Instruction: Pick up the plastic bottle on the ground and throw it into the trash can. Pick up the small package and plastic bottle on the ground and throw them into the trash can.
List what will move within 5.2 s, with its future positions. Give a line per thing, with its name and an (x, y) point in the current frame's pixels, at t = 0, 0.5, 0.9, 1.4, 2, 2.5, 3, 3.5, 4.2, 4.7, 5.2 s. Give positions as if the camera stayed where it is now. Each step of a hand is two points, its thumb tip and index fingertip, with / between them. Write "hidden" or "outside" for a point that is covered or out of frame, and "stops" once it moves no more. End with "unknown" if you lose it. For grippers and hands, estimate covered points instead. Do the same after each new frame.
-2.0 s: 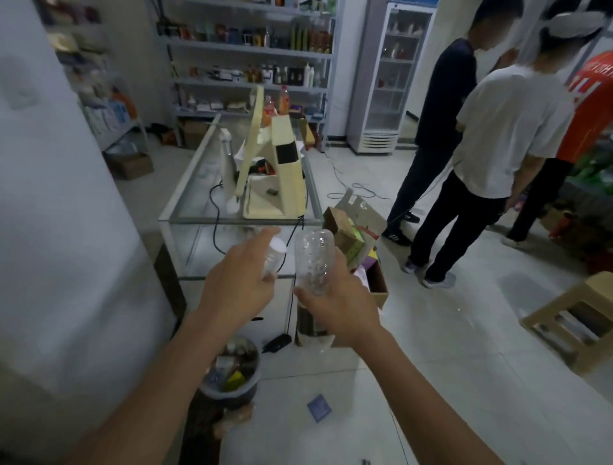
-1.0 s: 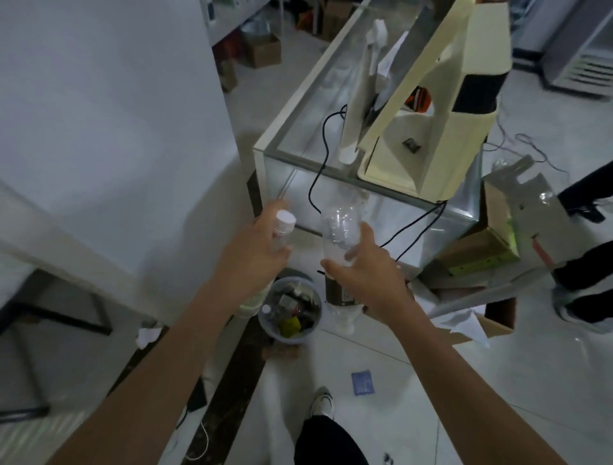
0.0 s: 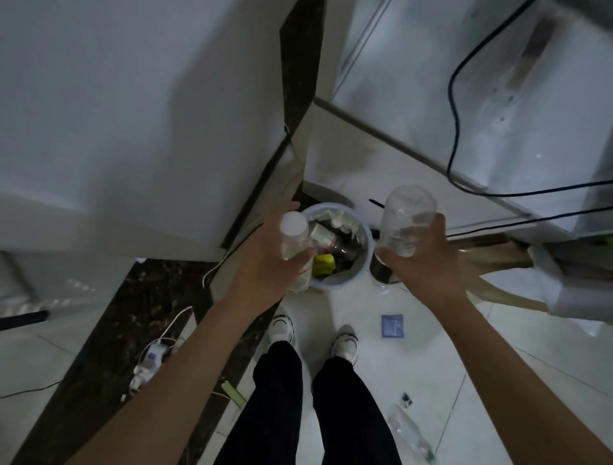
white-capped plastic bottle: (296, 249) (294, 252) (308, 251) (313, 261) (316, 258) (307, 257) stops
clear round bottle with dark label: (400, 233) (355, 247) (346, 249) (333, 258) (334, 258) (329, 241) stops
left hand: (316, 248)/(300, 206) (305, 249)/(291, 231) (318, 251)/(308, 238) (312, 265)/(313, 254) (313, 265)/(314, 249) (311, 276)/(308, 245) (300, 270)/(277, 227) (364, 345)/(355, 249) outside outside outside
right hand: (380, 247)/(417, 221) (340, 259)/(359, 238) (333, 260)/(349, 242) (323, 263)/(333, 246) (325, 272)/(340, 248) (325, 273)/(340, 235) (306, 282)/(318, 227) (378, 347)/(401, 244) outside outside outside

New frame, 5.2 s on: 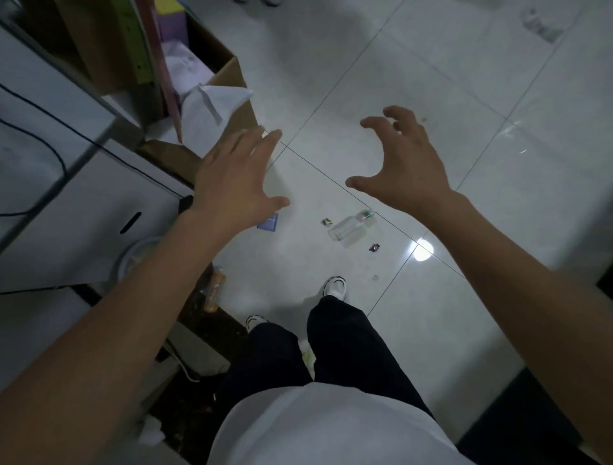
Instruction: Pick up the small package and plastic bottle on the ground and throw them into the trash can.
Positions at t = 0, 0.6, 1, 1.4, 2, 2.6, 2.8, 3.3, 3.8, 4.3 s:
small blue square packet: (269, 221) (269, 221) (269, 221) (269, 221) (269, 221) (269, 221) (269, 221) (267, 214) (269, 202) (251, 190)
left hand: (290, 196)/(274, 125) (273, 175)/(266, 123) (274, 198)/(271, 156) (282, 215)/(276, 185) (283, 228)/(278, 202) (281, 231)/(276, 209) (282, 230)/(279, 209) (265, 222)/(268, 220) (262, 213)/(268, 210) (246, 205)/(253, 201)
right hand: (347, 181)/(363, 123) (328, 166)/(341, 123) (309, 193)/(320, 158) (314, 209)/(323, 182) (315, 222)/(321, 200) (313, 225)/(317, 205) (314, 222)/(317, 203) (307, 217)/(308, 199) (298, 215)/(301, 195) (284, 204)/(284, 179)

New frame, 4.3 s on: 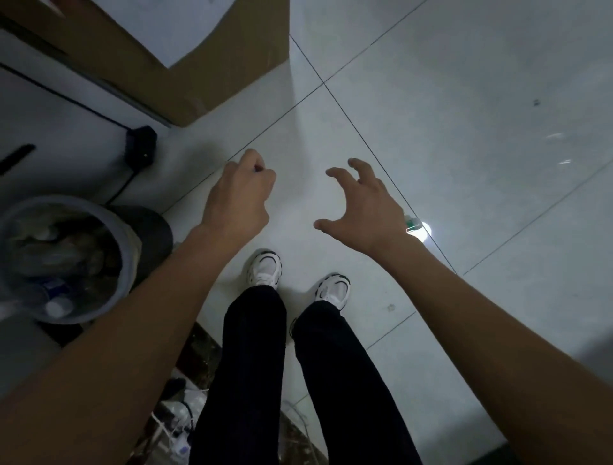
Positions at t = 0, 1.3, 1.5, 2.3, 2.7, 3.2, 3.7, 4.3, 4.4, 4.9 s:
small blue square packet: (259, 169) outside outside (67, 276) hidden hidden hidden hidden hidden hidden
left hand: (242, 202)/(257, 199) outside outside (66, 289)/(66, 264) (78, 295)/(58, 247) (188, 282)/(187, 222) (341, 270)/(371, 216) (401, 260)/(435, 219) (391, 259)/(427, 221) (357, 237)/(391, 212)
right hand: (317, 221)/(329, 169) (20, 334)/(8, 265) (31, 321)/(14, 261) (92, 313)/(85, 254) (84, 304)/(82, 239) (224, 295)/(253, 224) (366, 297)/(407, 244) (426, 281)/(474, 244) (419, 282)/(470, 245) (407, 271)/(445, 240)

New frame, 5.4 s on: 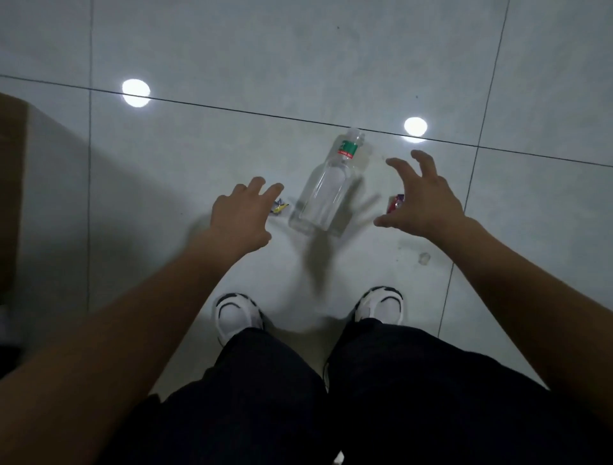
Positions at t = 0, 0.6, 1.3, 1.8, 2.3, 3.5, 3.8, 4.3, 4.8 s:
small blue and yellow wrapper: (279, 206) hidden hidden hidden hidden hidden outside hidden hidden
small red wrapper: (396, 202) (392, 207) (424, 208) (482, 209) hidden hidden outside outside hidden
left hand: (267, 234)/(277, 184) (271, 208)/(282, 196) (264, 206)/(278, 201) (248, 198)/(277, 191) unknown
right hand: (373, 223)/(391, 159) (384, 231)/(386, 197) (408, 238)/(409, 233) (479, 217)/(484, 206) unknown

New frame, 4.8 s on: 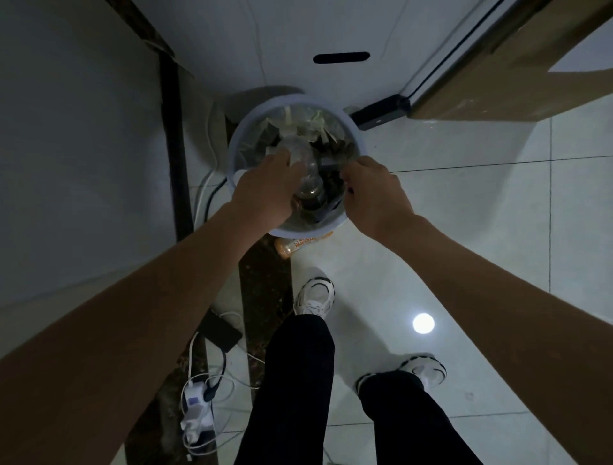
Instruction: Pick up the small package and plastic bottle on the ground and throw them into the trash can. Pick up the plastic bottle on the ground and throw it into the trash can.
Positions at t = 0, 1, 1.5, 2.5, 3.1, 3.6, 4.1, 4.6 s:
clear square bottle with green neck label: (516, 321) (516, 321) (516, 321) (516, 321) (516, 321) (516, 321) (516, 321) (521, 333)
left hand: (283, 194)/(295, 171) (369, 232)/(393, 150) (571, 287)/outside outside outside (586, 397)/outside (518, 358)/(554, 339) (504, 338)/(553, 345)
right hand: (352, 190)/(345, 182) (413, 237)/(438, 163) (592, 320)/outside outside outside outside (559, 389)/(591, 380) (550, 384)/(581, 376)

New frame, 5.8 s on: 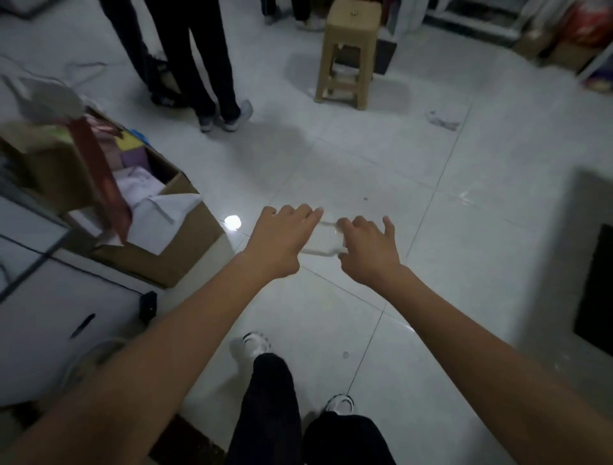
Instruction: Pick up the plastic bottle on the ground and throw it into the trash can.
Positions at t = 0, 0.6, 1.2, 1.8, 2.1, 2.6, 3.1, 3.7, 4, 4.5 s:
clear square bottle with green neck label: (323, 239) (18, 317) outside outside outside (57, 395) (108, 385) (109, 390) (110, 389) (87, 408)
left hand: (290, 254)/(318, 206) (2, 365)/outside outside outside outside (46, 407)/(38, 399) (111, 411)/(93, 398) (119, 423)/(102, 407) (116, 432)/(99, 415) (84, 455)/(74, 428)
right hand: (341, 251)/(340, 222) (72, 315)/(65, 279) outside outside outside (81, 375)/(73, 366) (121, 360)/(110, 360) (106, 366)/(89, 366) (115, 362)/(92, 359) (90, 404)/(85, 394)

